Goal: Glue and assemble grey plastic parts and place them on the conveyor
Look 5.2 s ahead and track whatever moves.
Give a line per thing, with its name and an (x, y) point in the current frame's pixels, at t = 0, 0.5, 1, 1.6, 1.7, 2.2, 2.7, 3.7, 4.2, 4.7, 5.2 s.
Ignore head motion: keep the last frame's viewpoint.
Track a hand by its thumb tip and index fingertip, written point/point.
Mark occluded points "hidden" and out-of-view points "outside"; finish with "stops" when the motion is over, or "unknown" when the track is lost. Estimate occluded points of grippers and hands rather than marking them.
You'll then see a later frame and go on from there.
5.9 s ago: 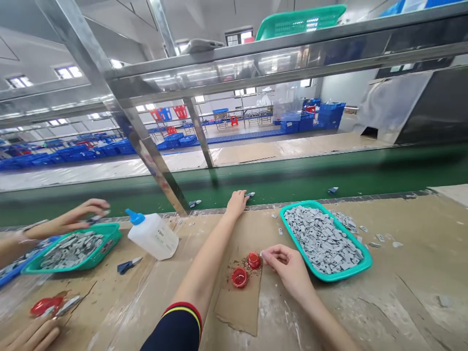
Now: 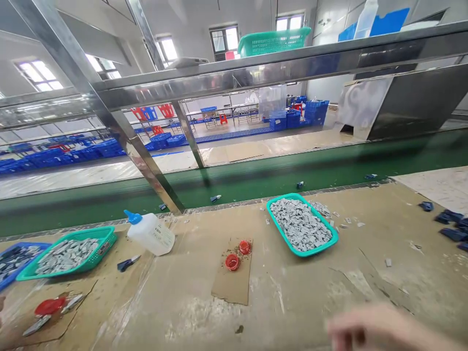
blue and grey plastic part: (216, 199) (216, 205) (216, 209) (209, 231) (208, 231) (218, 234) (226, 238) (221, 227) (217, 228) (221, 198) (216, 196)
small grey plastic piece: hidden hidden (264, 233) (244, 246) (245, 247) (247, 240) (243, 247) hidden hidden hidden hidden
left hand: (189, 310)/(206, 274) (213, 196)/(210, 193) (218, 205)/(220, 205) (215, 234)/(214, 229) (216, 235)/(214, 229) (228, 241)/(225, 233) (239, 248)/(233, 241) (225, 235)/(230, 228) (222, 236)/(222, 226) (227, 204)/(226, 193) (222, 197)/(221, 194)
right hand: (340, 286)/(326, 271) (287, 208)/(289, 210) (267, 231)/(267, 233) (245, 246)/(247, 247) (245, 247)/(248, 248) (249, 242)/(251, 244) (244, 247)/(246, 250) (251, 248)/(247, 235) (249, 252)/(244, 239) (258, 246)/(253, 237) (294, 220)/(292, 217)

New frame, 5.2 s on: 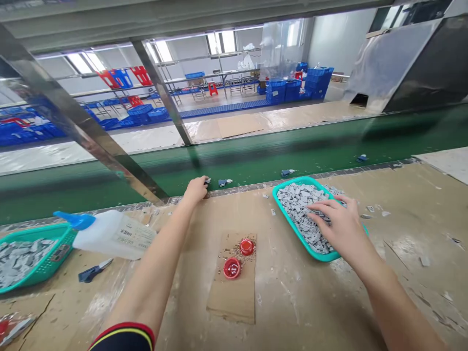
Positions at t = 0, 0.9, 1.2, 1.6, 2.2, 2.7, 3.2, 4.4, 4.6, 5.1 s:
blue and grey plastic part: (207, 181) (130, 194) stops
blue and grey plastic part: (224, 182) (204, 226) (196, 243) (207, 245) (209, 253) (215, 265) (228, 269) (202, 183) (206, 181) (247, 171)
small grey plastic piece: hidden hidden (260, 251) (252, 244) (246, 246) (241, 255) (247, 261) hidden hidden hidden
left hand: (214, 181)/(214, 177) (208, 225)/(211, 212) (201, 243)/(204, 228) (213, 245)/(216, 232) (227, 253)/(223, 244) (236, 262)/(233, 250) (246, 263)/(242, 250) (198, 190)/(202, 178) (200, 187)/(205, 175) (241, 178)/(241, 165)
right hand: (313, 213)/(309, 209) (298, 214)/(298, 211) (265, 247)/(261, 250) (254, 244)/(255, 244) (249, 248)/(252, 250) (244, 256)/(247, 258) (247, 262)/(252, 262) (320, 215)/(316, 212) (315, 215)/(310, 212) (293, 195)/(292, 194)

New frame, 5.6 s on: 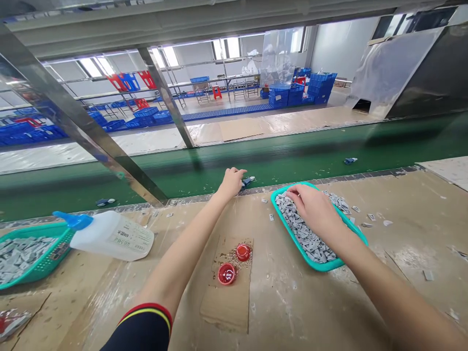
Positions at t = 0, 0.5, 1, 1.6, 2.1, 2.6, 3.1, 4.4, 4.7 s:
blue and grey plastic part: (226, 184) (203, 194) (176, 205) (176, 205) (176, 205) (176, 205) (176, 205) hidden hidden
blue and grey plastic part: hidden hidden hidden (202, 219) (198, 293) (227, 284) (242, 282) (210, 187) (199, 189)
blue and grey plastic part: (249, 180) (244, 189) (241, 194) (238, 199) stops
small grey plastic piece: hidden (251, 252) (243, 252) (249, 250) (245, 270) (248, 273) hidden hidden hidden
small grey plastic piece: hidden hidden hidden hidden hidden hidden hidden (257, 241) (245, 245)
left hand: (241, 177)/(246, 173) (244, 185)/(247, 180) (239, 194)/(244, 183) (217, 208)/(221, 201) (226, 277)/(214, 269) (254, 283)/(238, 275) (256, 284)/(247, 275) (218, 189)/(217, 181) (225, 184)/(226, 179)
right hand: (290, 196)/(288, 201) (252, 250)/(253, 252) (242, 251)/(248, 254) (252, 249)/(256, 253) (248, 268)/(253, 272) (248, 269)/(254, 268) (251, 274)/(257, 280) (258, 241)/(260, 243) (247, 246)/(249, 247)

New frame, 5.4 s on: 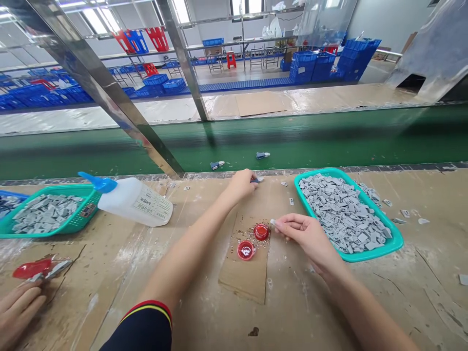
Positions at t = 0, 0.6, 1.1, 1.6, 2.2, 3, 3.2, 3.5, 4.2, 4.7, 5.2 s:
blue and grey plastic part: (257, 179) (273, 206) (280, 211) (231, 157) (216, 157) (200, 172) (200, 172) (200, 172) hidden hidden hidden
blue and grey plastic part: (263, 155) (263, 155) (263, 155) (263, 155) (263, 155) (220, 217) (223, 226) (225, 234) (242, 244) (250, 247) (227, 184)
small grey plastic piece: (273, 221) (283, 211) (284, 218) hidden hidden hidden hidden hidden hidden hidden hidden
small grey plastic piece: hidden hidden hidden hidden hidden (291, 216) (265, 232) (263, 232) (259, 241) hidden hidden
left hand: (258, 185)/(258, 182) (277, 216)/(275, 202) (286, 225)/(288, 210) (230, 171)/(237, 157) (218, 158)/(219, 158) (220, 214)/(219, 204) (227, 228)/(224, 215) (233, 233)/(228, 223) (250, 246)/(242, 233) (258, 254)/(255, 237) (232, 190)/(231, 178)
right hand: (276, 222)/(276, 225) (288, 215)/(286, 217) (285, 218)/(286, 222) (314, 205)/(309, 202) (323, 190)/(317, 190) (297, 216)/(293, 214) (266, 232)/(266, 234) (264, 231)/(266, 234) (262, 239)/(263, 242) (258, 247)/(263, 246) (274, 253)/(270, 230)

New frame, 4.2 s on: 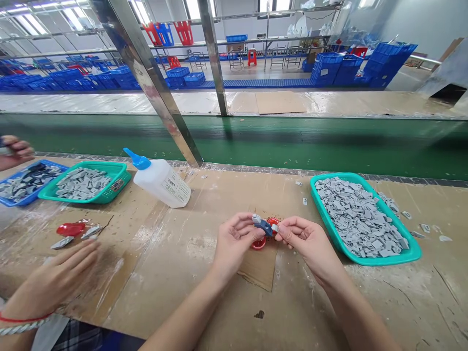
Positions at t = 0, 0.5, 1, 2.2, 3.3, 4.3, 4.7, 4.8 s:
blue and grey plastic part: (263, 225) (271, 228) (251, 171) (277, 148) (277, 148) (277, 148) hidden hidden
left hand: (265, 232)/(258, 220) (273, 240)/(270, 225) (251, 179)/(250, 169) (321, 233)/(317, 218) (331, 241)/(334, 232) (318, 237)/(330, 241) (333, 244)/(325, 241) (330, 243)/(323, 243)
right hand: (279, 226)/(277, 231) (274, 232)/(276, 234) (290, 240)/(288, 218) (292, 243)/(289, 221) (300, 251)/(289, 226) (297, 250)/(288, 228) stops

